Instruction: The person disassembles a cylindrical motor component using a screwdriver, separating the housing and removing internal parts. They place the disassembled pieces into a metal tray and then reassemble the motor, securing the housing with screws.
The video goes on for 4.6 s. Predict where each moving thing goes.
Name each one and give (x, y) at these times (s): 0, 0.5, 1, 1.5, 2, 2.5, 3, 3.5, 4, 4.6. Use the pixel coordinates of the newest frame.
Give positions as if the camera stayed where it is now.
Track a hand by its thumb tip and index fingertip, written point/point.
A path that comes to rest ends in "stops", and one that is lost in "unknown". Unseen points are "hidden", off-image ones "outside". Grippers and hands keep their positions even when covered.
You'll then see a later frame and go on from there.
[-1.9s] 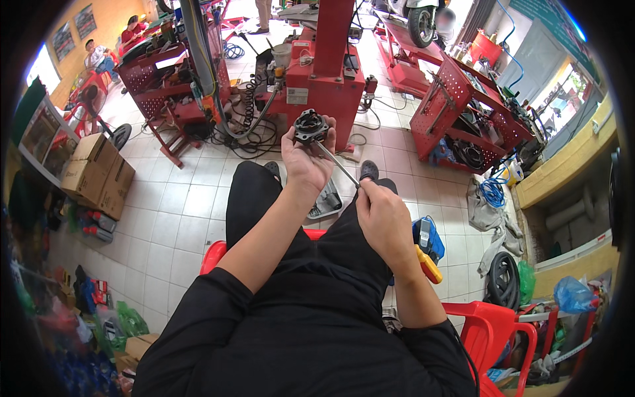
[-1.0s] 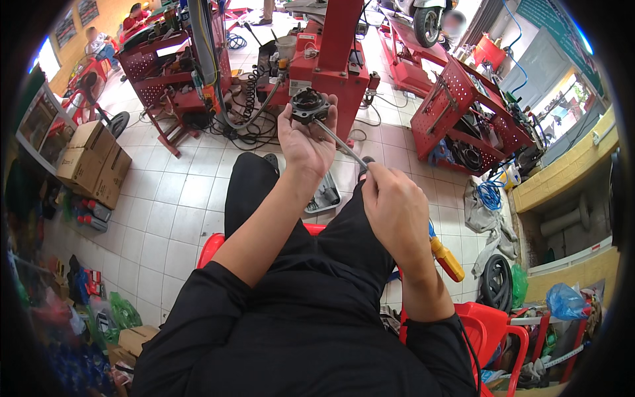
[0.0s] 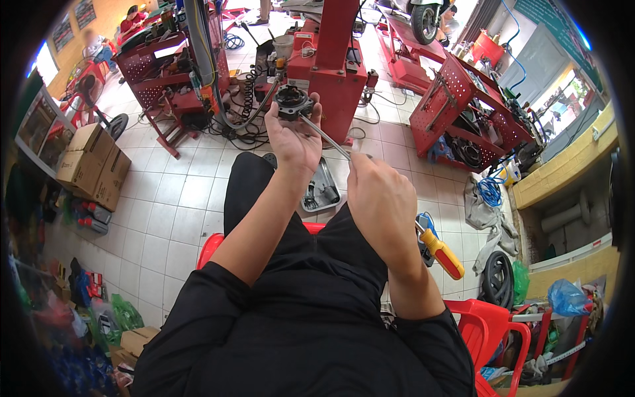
round motor brush housing: (294, 103) (293, 106) (297, 110) (298, 111) (299, 113) (301, 116) (306, 126) (313, 129) (311, 125) (307, 126)
yellow-handled screwdriver: (383, 189) (382, 187) (381, 194) (385, 193) (385, 195) (387, 194) (373, 192) (349, 146) (332, 132) (347, 160)
left hand: (271, 105)/(294, 93) (272, 105)/(291, 100) (277, 108)/(295, 101) (278, 110)/(297, 104) (280, 112)/(297, 107) (282, 115)/(298, 109) (288, 122)/(308, 118) (293, 128)/(318, 121) (292, 125)/(317, 114) (287, 127)/(312, 116)
right hand: (356, 169)/(361, 170) (361, 171)/(362, 172) (355, 173)/(360, 172) (354, 170)/(359, 167) (354, 169)/(360, 167) (353, 166)/(358, 164) (344, 165)/(352, 157) (335, 158)/(346, 160) (317, 142)/(328, 144) (322, 129)/(320, 142)

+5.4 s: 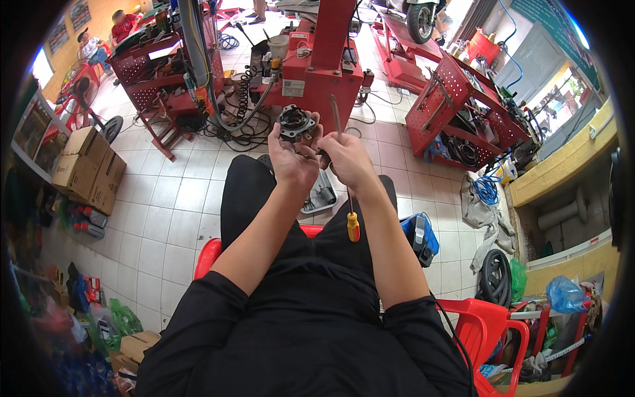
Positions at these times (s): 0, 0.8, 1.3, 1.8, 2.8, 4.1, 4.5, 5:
round motor brush housing: (296, 124) (304, 131) (313, 138) (320, 151) (320, 160) (321, 164) (321, 171) (328, 167)
yellow-handled screwdriver: (344, 166) (334, 142) (348, 152) (354, 161) (340, 159) (340, 151) (350, 168) (351, 148)
small metal end cap: hidden (325, 141) (338, 156) (356, 180) (329, 140) hidden hidden hidden
left hand: (275, 125)/(302, 114) (282, 126)/(306, 121) (286, 133)/(317, 129) (294, 144)/(325, 142) (305, 152)/(316, 150) (302, 159)/(326, 162) (307, 157)/(328, 162) (310, 155)/(335, 159)
right hand: (322, 139)/(318, 148) (314, 148)/(323, 136) (319, 161)/(334, 152) (330, 171)/(343, 173) (330, 162)/(337, 161) (331, 168)/(334, 166) (334, 170)/(342, 165) (342, 147)/(348, 147)

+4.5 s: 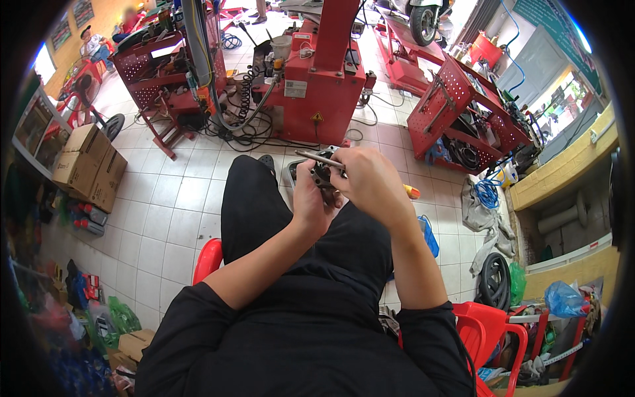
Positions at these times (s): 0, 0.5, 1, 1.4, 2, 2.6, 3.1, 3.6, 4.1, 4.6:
round motor brush housing: (323, 173) (330, 169) (312, 148) (306, 143) (300, 182) (295, 197) (296, 199) (294, 198) (294, 193) (300, 190)
yellow-handled screwdriver: (352, 171) (353, 150) (373, 128) (340, 133) (346, 190) (347, 197) (346, 191) (347, 183) (324, 166) (321, 181)
metal parts tray: (294, 173) (294, 173) (294, 173) (294, 173) (294, 173) (294, 173) (315, 151) (311, 184) stops
left hand: (310, 159)/(330, 164) (312, 157)/(338, 161) (299, 141)/(322, 138) (297, 135)/(313, 135) (295, 172)/(306, 174) (288, 189)/(298, 190) (289, 190)/(300, 191) (287, 190)/(297, 190) (286, 186)/(296, 187) (292, 182)/(301, 183)
right hand: (336, 172)/(344, 167) (345, 149)/(350, 150) (348, 120)/(347, 119) (337, 144)/(338, 143) (330, 187)/(330, 188) (331, 199)/(332, 202) (329, 187)/(330, 189) (328, 175)/(334, 178) (322, 162)/(322, 170) (316, 179)/(318, 184)

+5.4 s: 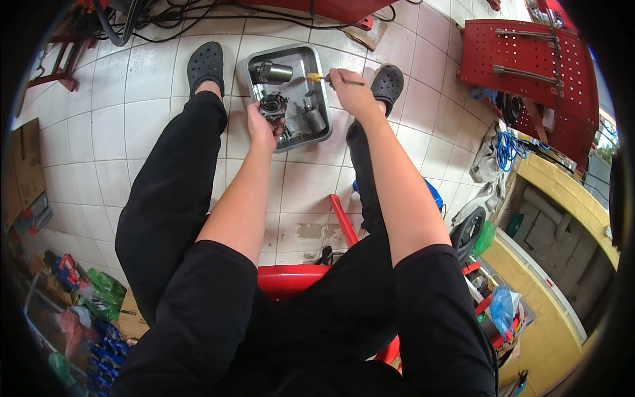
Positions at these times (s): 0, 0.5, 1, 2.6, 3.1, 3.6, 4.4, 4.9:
round motor brush housing: (273, 106) (273, 107) (296, 95) (303, 92) (303, 89) (304, 99) stops
yellow-handled screwdriver: (332, 79) (332, 93) (332, 108) (341, 103) (338, 106) (340, 107) (301, 114) (330, 167)
left hand: (255, 103)/(274, 103) (259, 103)/(275, 104) (282, 84)/(291, 94) (296, 118)/(297, 127) (295, 103)/(296, 87) (287, 109)/(291, 93) (316, 123)/(327, 143) (283, 181)/(261, 162)
right hand: (334, 71)/(331, 77) (331, 84)/(330, 87) (306, 70)/(309, 75) (329, 81)/(328, 87) (329, 81)/(328, 86) (332, 75)/(331, 84) (327, 149)/(321, 134) (353, 167)/(360, 157)

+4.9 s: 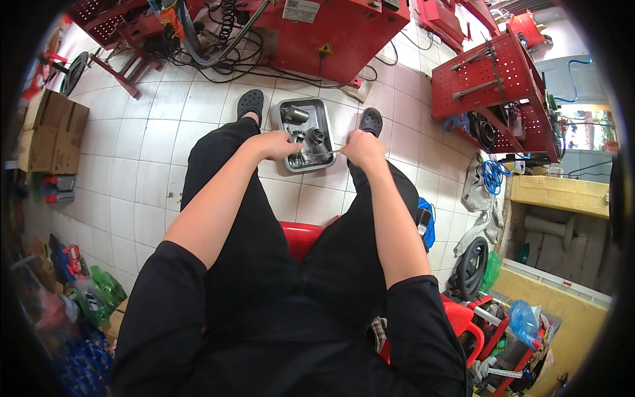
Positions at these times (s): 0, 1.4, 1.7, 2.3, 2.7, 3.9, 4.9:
yellow-handled screwdriver: (334, 151) (321, 162) (322, 162) (332, 160) (334, 158) (323, 162) (322, 162)
right hand: (349, 147)/(353, 145) (334, 156)/(335, 157) (336, 157)/(338, 160) (350, 153)/(352, 153) (352, 150)/(354, 150) (334, 155)/(341, 153) (338, 154)/(339, 155)

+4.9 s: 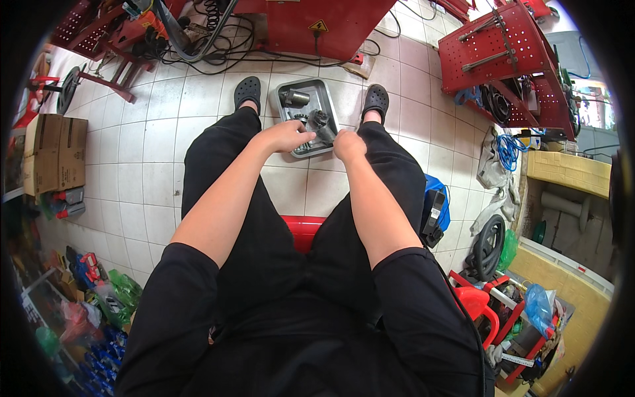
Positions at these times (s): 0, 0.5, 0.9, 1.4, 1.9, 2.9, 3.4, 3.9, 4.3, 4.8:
yellow-handled screwdriver: (325, 147) (325, 146) (328, 138) (337, 124) (374, 75) (381, 84) (379, 80) (366, 68) (342, 86) (370, 87)
cylindrical silver motor: (295, 98) (295, 98) (295, 98) (295, 98) (295, 98) (291, 100) (318, 88) (289, 122) (281, 98) (292, 95)
left hand: (315, 135)/(302, 135) (315, 135)/(302, 135) (309, 144)/(300, 146) (309, 137)/(298, 135) (307, 141)/(294, 138) (302, 104)/(305, 99) (318, 95)/(312, 85) (275, 93)/(297, 99) (265, 81)/(290, 86) (282, 84)/(305, 85)
right hand: (341, 138)/(343, 138) (342, 134)/(345, 136) (343, 132)/(347, 131) (347, 117)/(354, 116) (366, 52)/(360, 65) (360, 70)/(366, 85) (364, 67)/(365, 77) (358, 60)/(356, 73) (334, 78)/(343, 86) (367, 80)/(371, 78)

